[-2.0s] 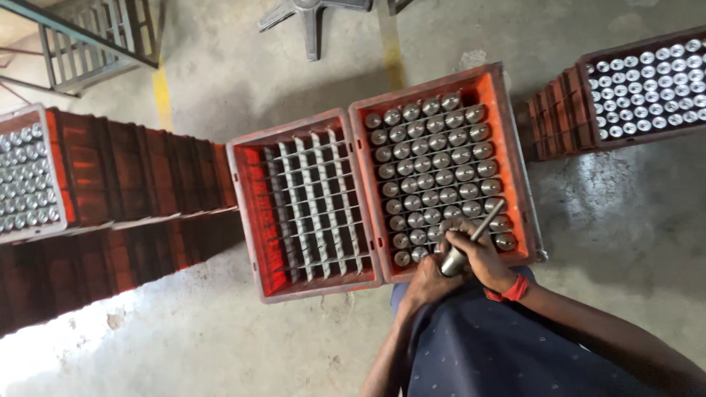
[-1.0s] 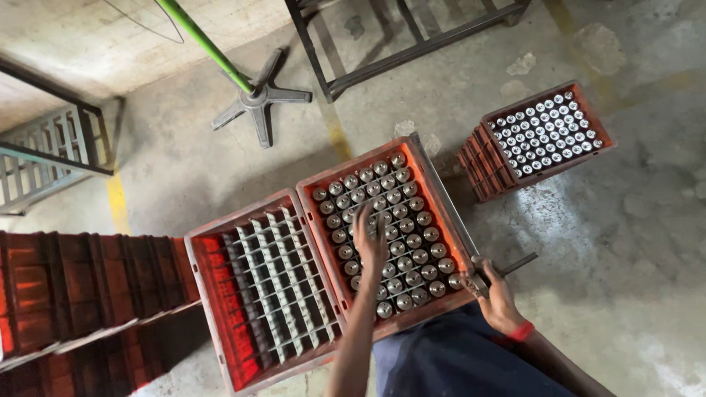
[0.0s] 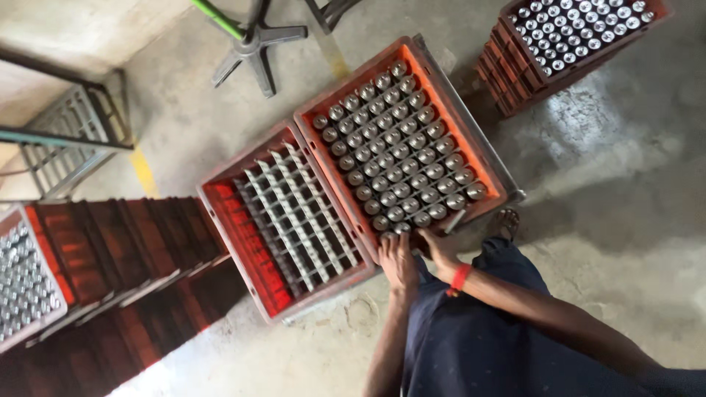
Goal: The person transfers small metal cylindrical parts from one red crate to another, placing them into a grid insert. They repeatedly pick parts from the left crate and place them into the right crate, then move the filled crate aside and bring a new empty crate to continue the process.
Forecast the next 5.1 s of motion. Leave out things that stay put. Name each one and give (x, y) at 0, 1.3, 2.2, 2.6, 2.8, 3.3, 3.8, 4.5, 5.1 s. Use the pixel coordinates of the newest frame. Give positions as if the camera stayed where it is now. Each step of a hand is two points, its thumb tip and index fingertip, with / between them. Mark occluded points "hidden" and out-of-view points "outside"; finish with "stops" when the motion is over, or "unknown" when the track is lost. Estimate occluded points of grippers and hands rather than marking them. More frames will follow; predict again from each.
metal pin wrench with rod handle: (438, 234) (541, 156) outside outside outside outside (608, 66) (458, 183) (336, 201)
red crate full of metal cylinders: (397, 152) (481, 211) (621, 81) (601, 38) (590, 21) (581, 16) stops
left hand: (404, 248)/(403, 232) (408, 278)/(411, 279) (547, 118)/(537, 128) (529, 69)/(514, 81) (519, 52)/(507, 67) (571, 96)/(541, 115) (590, 250)/(585, 257) (481, 301)/(480, 297) (343, 321)/(334, 326)
right hand: (416, 224)/(413, 227) (543, 172)/(556, 166) (669, 56)/(677, 52) (655, 11)/(663, 9) outside outside (626, 138)/(623, 138) (417, 184)/(429, 203) (322, 224)/(334, 208)

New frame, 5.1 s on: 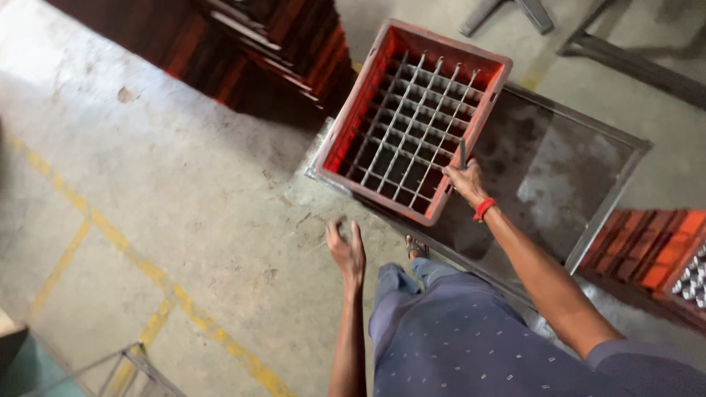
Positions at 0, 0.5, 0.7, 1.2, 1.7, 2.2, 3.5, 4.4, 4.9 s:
metal pin wrench with rod handle: (463, 161) (576, 264) (589, 271) (604, 276) (539, 219) (338, 96) (324, 128) (344, 294) (341, 270)
red crate with grid insert: (414, 121) (524, 195) (537, 199) (545, 205) (517, 191) stops
red crate full of metal cylinders: hidden hidden hidden outside outside outside (242, 37) (312, 176) (374, 173)
small shiny metal cylinder: hidden hidden hidden hidden hidden outside (337, 55) (388, 217) (396, 240)
small shiny metal cylinder: hidden hidden hidden hidden hidden outside (324, 44) (380, 202) (400, 225)
small shiny metal cylinder: hidden hidden hidden hidden hidden outside (310, 32) (373, 186) (406, 207)
small shiny metal cylinder: hidden hidden hidden hidden hidden outside (295, 18) (366, 170) (412, 192)
small shiny metal cylinder: hidden hidden hidden hidden hidden outside (280, 4) (360, 152) (420, 176)
small shiny metal cylinder: hidden hidden hidden hidden hidden outside outside (354, 134) (428, 159)
small shiny metal cylinder: hidden hidden hidden hidden hidden outside outside (349, 116) (435, 142)
small shiny metal cylinder: hidden hidden hidden hidden hidden outside outside (342, 98) (443, 125)
left hand: (354, 224)/(343, 219) (428, 215)/(424, 194) (437, 221)/(435, 203) (431, 213)/(432, 196) (266, 103)/(265, 97) outside (197, 1)/(189, 13) (299, 97)/(302, 99) (418, 104)/(415, 90)
right hand: (435, 160)/(452, 162) (552, 248)/(565, 265) (569, 252)/(583, 255) (584, 260)/(613, 254) (537, 197)/(518, 204) (334, 74)/(322, 88) (295, 116)/(321, 117) (329, 276)/(340, 282) (317, 251)/(331, 257)

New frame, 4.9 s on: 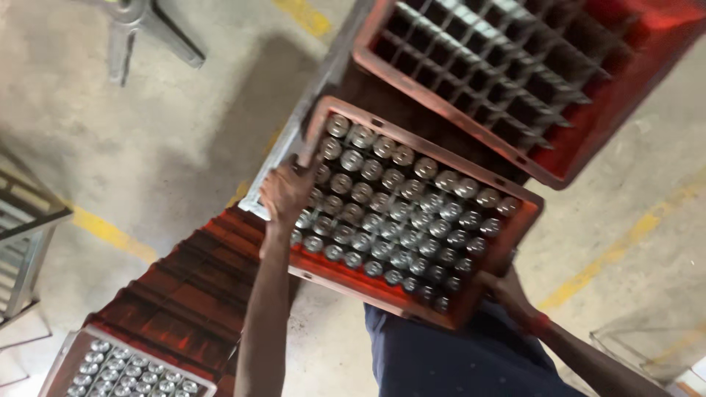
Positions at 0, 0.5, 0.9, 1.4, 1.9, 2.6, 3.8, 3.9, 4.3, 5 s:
metal pin wrench with rod handle: (502, 247) (475, 250) (510, 227) outside outside outside (564, 143) (558, 144) (564, 130) (556, 57)
red crate with grid insert: (518, 72) (518, 72) (518, 72) (518, 72) (482, 31) (491, 39) stops
red crate full of metal cylinders: (399, 212) (376, 187) (371, 175) (358, 184) (352, 194) (362, 203) stops
small shiny metal cylinder: (509, 205) (493, 206) (490, 202) (490, 202) (490, 202) (490, 202) (494, 203) (506, 203) (551, 171) (509, 162)
small shiny metal cylinder: (488, 197) (473, 193) stops
small shiny metal cylinder: (467, 190) (455, 183) stops
small shiny metal cylinder: (447, 181) (436, 172) stops
small shiny metal cylinder: (426, 169) (417, 161) stops
small shiny metal cylinder: (404, 157) (398, 143) stops
small shiny metal cylinder: (384, 148) (379, 133) stops
small shiny metal cylinder: (362, 137) (359, 120) (354, 117) stops
left hand: (320, 158)/(296, 157) (313, 119)/(285, 105) (326, 304)/(306, 297) (356, 274)/(330, 291) (351, 291)/(336, 304) (443, 223)/(430, 220) (514, 189)/(499, 187) (516, 192)/(502, 191) (556, 163)/(530, 159) (508, 171)/(492, 152)
right hand: (479, 274)/(481, 254) (445, 259)/(446, 255) (506, 216)/(501, 207) outside outside outside (533, 146)/(523, 143) (523, 149)/(511, 141) (523, 141)/(512, 139) (529, 64)/(522, 62)

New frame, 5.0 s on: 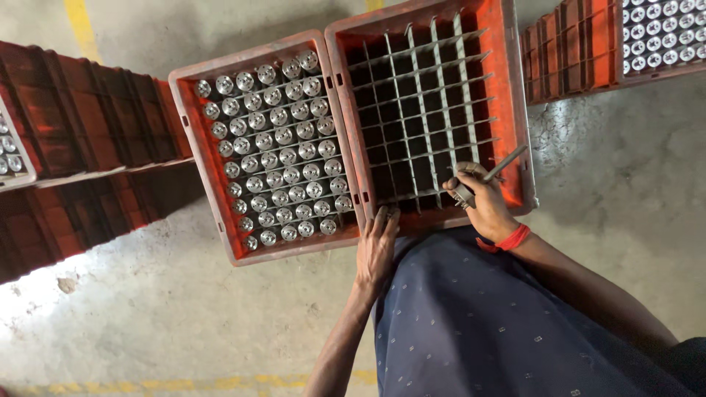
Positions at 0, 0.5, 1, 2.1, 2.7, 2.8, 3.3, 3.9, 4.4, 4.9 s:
metal pin wrench with rod handle: (479, 184) (473, 194) (456, 203) (491, 182) (474, 209) (458, 213) (457, 201) (484, 190) (485, 172) (508, 192)
small shiny metal cylinder: (343, 204) (343, 204) (321, 225) (409, 212) stops
small shiny metal cylinder: (339, 185) (339, 185) (339, 185) (339, 185) (339, 185) (339, 185) (371, 214) (455, 218) (431, 212) (433, 204)
left hand: (393, 230)/(394, 209) (355, 220)/(348, 205) (340, 226)/(325, 213) (406, 224)/(404, 204) (342, 199)/(334, 176) (353, 190)/(345, 170) (399, 211)/(387, 208) (462, 222)/(450, 209) (441, 221)/(425, 199) (350, 197)/(346, 187)
right hand: (461, 174)/(459, 169) (456, 183)/(452, 178) (436, 194)/(433, 187) (476, 171)/(473, 164) (471, 186)/(457, 196) (448, 196)/(436, 206) (436, 189)/(430, 183) (464, 177)/(460, 170) (470, 161)/(465, 156) (516, 172)/(502, 174)

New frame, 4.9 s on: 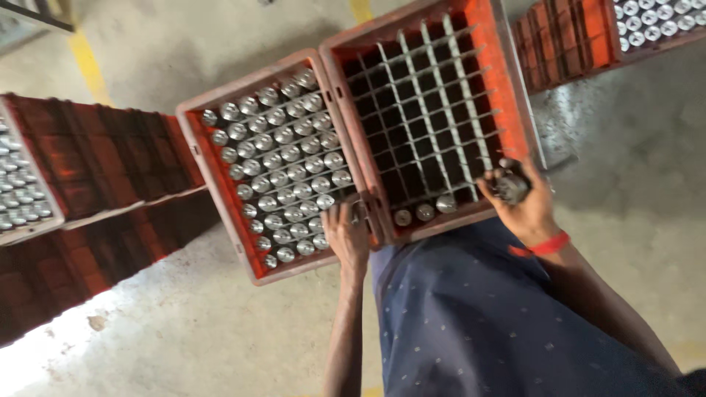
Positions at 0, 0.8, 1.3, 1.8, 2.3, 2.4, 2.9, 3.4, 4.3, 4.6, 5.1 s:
metal pin wrench with rod handle: (518, 182) (461, 188) (481, 185) (510, 172) (482, 186) (481, 186) (462, 185) (490, 174) (496, 184) (490, 189) (460, 174)
small shiny metal cylinder: (341, 178) (387, 199) (460, 213) (458, 200) hidden hidden hidden hidden (463, 194) stops
small shiny metal cylinder: (334, 160) (334, 160) (334, 160) (334, 160) (334, 160) (331, 160) (413, 208) (472, 205) hidden hidden hidden
small shiny metal cylinder: (328, 140) (328, 140) (328, 140) (328, 140) (328, 140) (328, 140) (328, 140) (328, 140) (328, 140) (312, 158) (432, 205)
left hand: (361, 205)/(356, 196) (412, 197)/(406, 197) (473, 220)/(458, 198) (437, 220)/(441, 209) (333, 158)/(321, 143) (337, 159)/(325, 149) (421, 207)/(409, 202) (477, 219)/(460, 194) (324, 152)/(313, 123) (331, 151)/(314, 137) (432, 211)/(426, 199)
right hand: (524, 161)/(510, 166) (443, 177)/(436, 174) (460, 178)/(450, 180) (501, 157)/(494, 154) (473, 172)/(467, 171) (472, 176)/(465, 174) (448, 172)/(439, 173) (477, 159)/(468, 162) (492, 166)/(482, 168) (482, 172)/(471, 173) (449, 161)/(443, 165)

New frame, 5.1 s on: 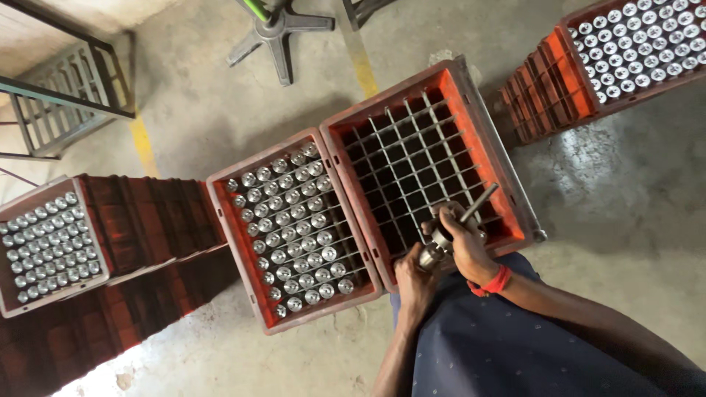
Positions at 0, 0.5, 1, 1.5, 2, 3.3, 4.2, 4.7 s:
metal pin wrench with rod handle: (456, 225) (495, 211) (538, 219) (506, 241) (462, 238) (501, 245) (463, 240) (456, 243)
small shiny metal cylinder: (430, 256) (468, 245) (499, 231) stops
small shiny metal cylinder: (323, 183) (323, 183) (323, 183) (326, 180) (384, 242) (393, 250) stops
small shiny metal cylinder: (316, 168) (316, 168) (316, 168) (316, 168) (316, 168) (316, 168) (381, 243) (446, 270)
left hand: (434, 261)/(428, 250) (478, 258)/(458, 237) (404, 236)/(402, 233) (337, 177)/(321, 165) (401, 239)/(396, 243) (381, 237)/(382, 231) (402, 240)/(396, 241) (461, 276)/(446, 264)
right hand: (445, 214)/(439, 217) (484, 196)/(475, 199) (534, 203)/(522, 204) (500, 223)/(492, 226) (447, 225)/(442, 225) (487, 234)/(486, 229) (444, 232)/(440, 227) (433, 243)/(427, 241)

